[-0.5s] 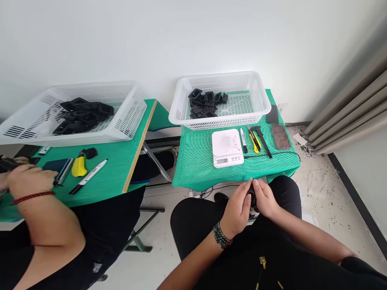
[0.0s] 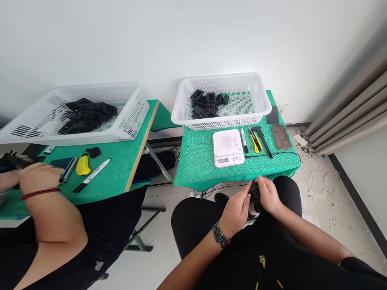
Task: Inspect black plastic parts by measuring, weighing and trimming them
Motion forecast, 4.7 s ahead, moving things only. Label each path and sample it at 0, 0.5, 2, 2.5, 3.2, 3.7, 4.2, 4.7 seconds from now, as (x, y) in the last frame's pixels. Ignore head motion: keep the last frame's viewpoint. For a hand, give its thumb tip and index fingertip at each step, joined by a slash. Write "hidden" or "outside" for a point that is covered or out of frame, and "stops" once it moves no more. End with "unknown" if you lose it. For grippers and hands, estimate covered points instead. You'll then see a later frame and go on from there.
black plastic part: (255, 194) (259, 191) (260, 195) (251, 204) (264, 199) (269, 194) (264, 204) (255, 210)
left hand: (251, 194)/(258, 188) (252, 198)/(258, 179) (264, 197)/(270, 180) (234, 178)/(237, 180) (252, 195)/(252, 192) (258, 197)/(256, 192) (257, 197)/(252, 190) (248, 206)/(256, 207)
right hand: (258, 175)/(258, 188) (264, 173)/(254, 182) (256, 193)/(247, 206) (256, 181)/(244, 195) (280, 185)/(265, 195) (290, 171)/(269, 180) (285, 200)/(264, 192) (251, 218)/(241, 204)

